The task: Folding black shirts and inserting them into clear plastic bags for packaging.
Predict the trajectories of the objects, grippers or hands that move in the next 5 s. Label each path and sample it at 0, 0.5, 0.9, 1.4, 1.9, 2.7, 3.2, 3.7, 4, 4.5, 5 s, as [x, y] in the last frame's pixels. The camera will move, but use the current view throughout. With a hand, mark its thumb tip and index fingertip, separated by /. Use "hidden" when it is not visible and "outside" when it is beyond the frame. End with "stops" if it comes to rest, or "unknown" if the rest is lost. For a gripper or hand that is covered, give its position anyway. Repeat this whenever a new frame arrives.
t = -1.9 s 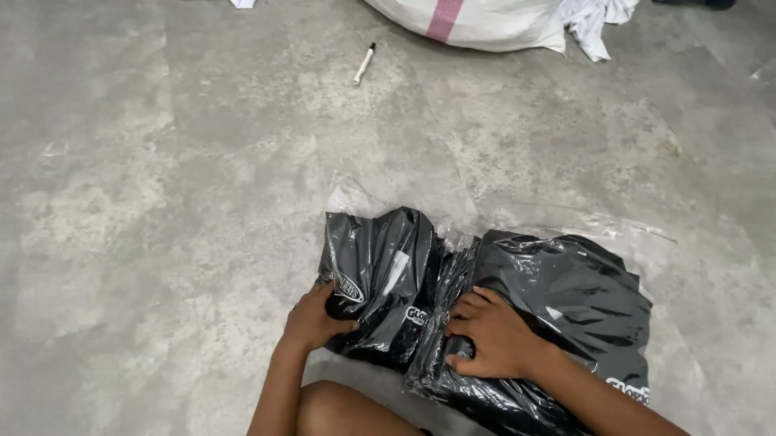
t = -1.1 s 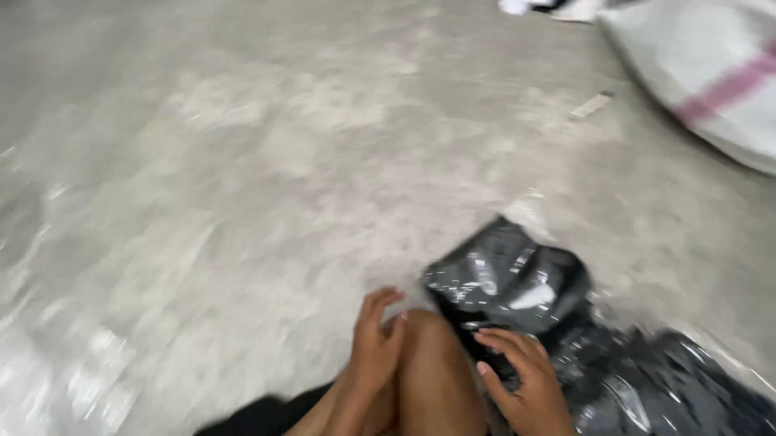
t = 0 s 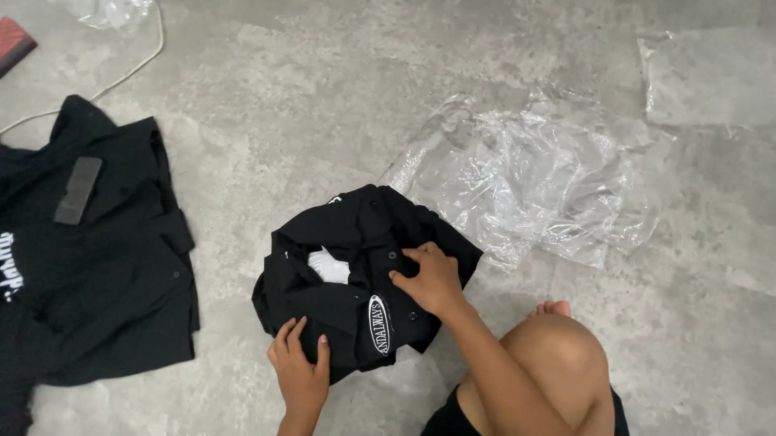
folded black collared shirt with white logos: [352, 279] [346, 289] [352, 300] [361, 290] [360, 292] [351, 298] [427, 271] outside outside outside outside
clear plastic bag: [497, 188] [497, 188] [497, 188] [497, 188] [497, 188] [497, 188] [497, 188] [497, 188] [497, 188] [497, 188] [672, 220]
left hand: [325, 341]/[305, 323] [327, 349]/[309, 329] [269, 369]/[270, 364] [316, 345]/[352, 348] [275, 344]/[310, 327] [289, 321]/[294, 315] [346, 264]/[345, 243] outside outside [604, 279]/[558, 227] [522, 238]/[523, 222]
right hand: [394, 277]/[406, 255] [378, 312]/[376, 289] [389, 304]/[383, 269] [396, 292]/[397, 260] [409, 280]/[400, 259] [405, 261]/[397, 258] [541, 320]/[514, 283] outside outside outside outside

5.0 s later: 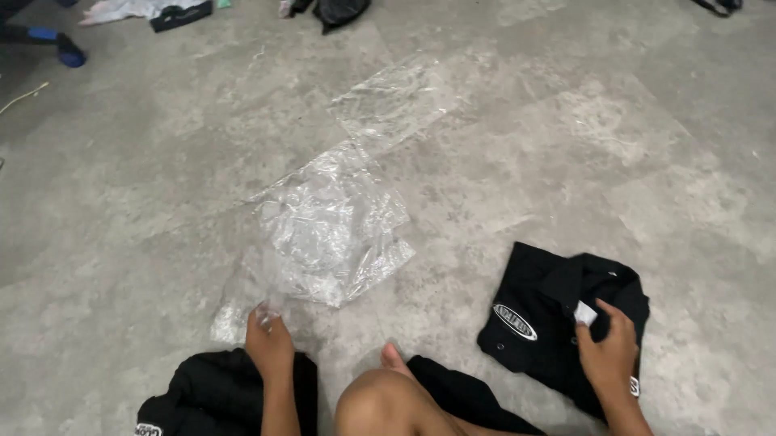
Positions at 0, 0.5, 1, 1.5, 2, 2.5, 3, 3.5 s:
clear plastic bag: [303, 254] [230, 314] [237, 322] [273, 289] [349, 262] [354, 276] [346, 303] [478, 283]
stack of clear plastic bags: [330, 228] [309, 224] [315, 216] [310, 210] stops
left hand: [275, 318]/[269, 304] [223, 348]/[222, 341] [269, 363]/[270, 352] [301, 330]/[284, 284] [333, 304]/[311, 286] [307, 318]/[306, 309] [280, 306]/[279, 291] [495, 329]/[483, 290]
right hand: [582, 325]/[600, 305] [338, 271]/[336, 254] [369, 223]/[373, 211] [355, 264]/[351, 251] [397, 276]/[397, 256] [413, 284]/[414, 266] [409, 309]/[404, 302] [484, 352]/[481, 337]

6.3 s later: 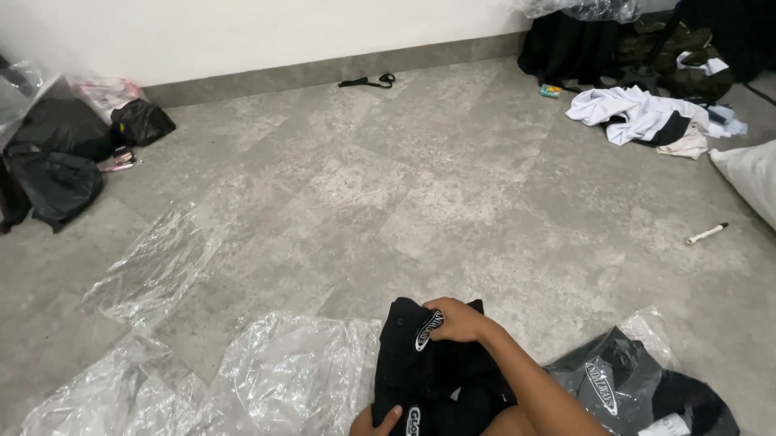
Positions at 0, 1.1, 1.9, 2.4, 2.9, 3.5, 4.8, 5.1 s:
folded black collared shirt with white logos: [434, 369] [451, 380] [427, 370] [414, 376] [419, 378] [416, 378] [400, 359] [398, 356]
clear plastic bag: [297, 375] [304, 366] [287, 357] [288, 343] [312, 331] [307, 339] [336, 319] [351, 312]
left hand: [394, 406]/[389, 405] [375, 412]/[355, 378] [343, 382]/[340, 368] [343, 382]/[339, 365] [371, 385]/[368, 363] [365, 384]/[359, 368] [376, 397]/[351, 365] [335, 378]/[344, 376]
right hand: [436, 338]/[425, 328] [439, 394]/[433, 350] [425, 379]/[397, 344] [404, 382]/[376, 350] [402, 380]/[388, 362] [395, 376]/[376, 338] [386, 345]/[390, 306] [386, 337]/[394, 306]

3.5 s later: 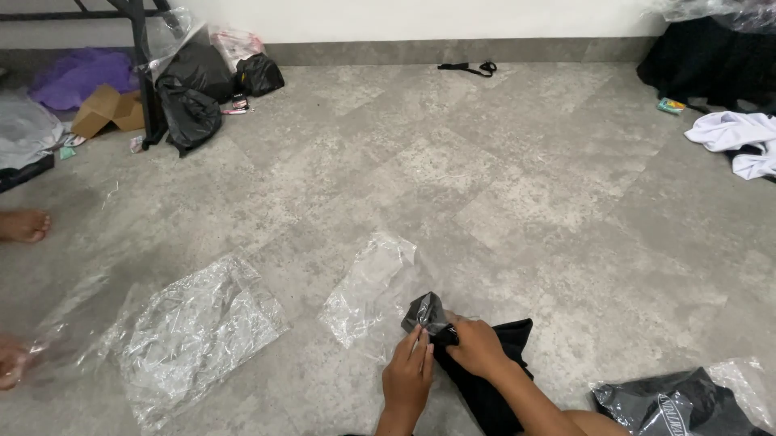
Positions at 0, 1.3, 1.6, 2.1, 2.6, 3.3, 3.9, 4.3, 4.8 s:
folded black collared shirt with white logos: [473, 357] [458, 337] [458, 333] [458, 330] [447, 338] [444, 350] [443, 344] [434, 353] [425, 351]
clear plastic bag: [382, 297] [411, 284] [420, 284] [426, 293] [427, 301] [426, 323] [421, 312] [415, 320] [411, 315]
left hand: [429, 347]/[426, 332] [440, 359]/[421, 326] [401, 337]/[405, 340] [419, 342]/[427, 346] [414, 352]/[395, 346] [388, 346]/[377, 341] [402, 351]/[391, 354] [402, 360]/[394, 364] [429, 360]/[405, 323]
right hand: [455, 348]/[442, 311] [450, 319]/[457, 285] [452, 312]/[462, 286] [457, 307]/[480, 279] [462, 369]/[460, 349] [431, 413]/[424, 368] [425, 404]/[416, 354] [488, 340]/[503, 324] [471, 381]/[468, 343]

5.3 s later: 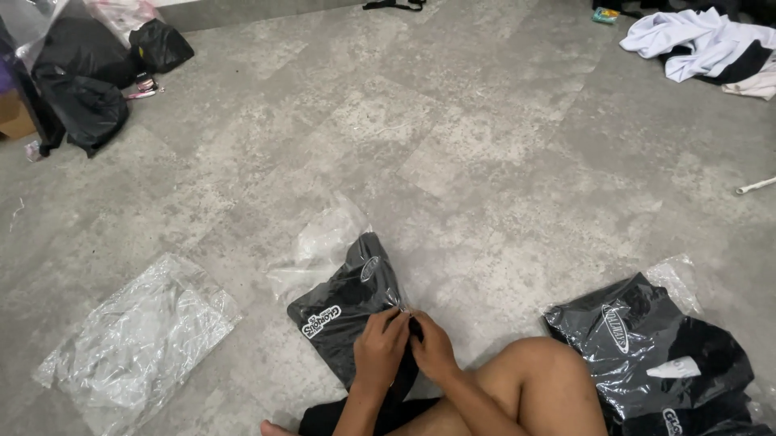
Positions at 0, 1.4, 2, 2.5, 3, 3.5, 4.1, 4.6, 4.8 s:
folded black collared shirt with white logos: [358, 317] [377, 297] [359, 311] [381, 293] [385, 282] [367, 295] [390, 295] [390, 277] [393, 273]
clear plastic bag: [339, 285] [363, 281] [353, 304] [372, 278] [382, 278] [365, 293] [392, 299] [394, 285] [395, 282]
left hand: [404, 322]/[404, 312] [375, 329]/[320, 313] [419, 347]/[411, 320] [357, 328]/[362, 334] [375, 334]/[383, 339] [415, 348]/[420, 325] [355, 335]/[372, 342] [384, 340]/[400, 361] [400, 351]/[410, 357]
right hand: [415, 338]/[407, 305] [408, 334]/[414, 312] [407, 349]/[406, 328] [418, 323]/[402, 320] [420, 313]/[412, 308] [409, 351]/[416, 331] [420, 324]/[420, 319] [426, 306]/[412, 310] [430, 297]/[424, 309]

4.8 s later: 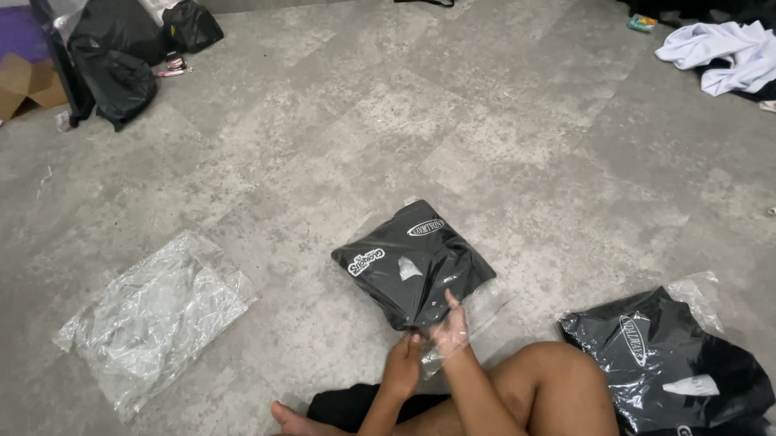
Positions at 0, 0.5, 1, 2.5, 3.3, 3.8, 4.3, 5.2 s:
folded black collared shirt with white logos: [412, 264] [403, 241] [393, 270] [392, 257] [395, 258] [391, 260] stops
clear plastic bag: [415, 272] [402, 250] [393, 280] [394, 269] [395, 263] [391, 265] stops
left hand: [417, 340]/[425, 347] [336, 324]/[339, 325] [346, 320]/[330, 320] [408, 356]/[402, 321] [401, 327]/[400, 321] [378, 334]/[376, 336] [350, 329]/[351, 328] [414, 336]/[410, 336]
right hand: [448, 291]/[440, 302] [421, 306]/[407, 270] [437, 330]/[433, 314] [430, 347]/[429, 342] [425, 324]/[428, 309] [461, 316]/[457, 314] [462, 302]/[461, 302] [451, 299]/[456, 290]

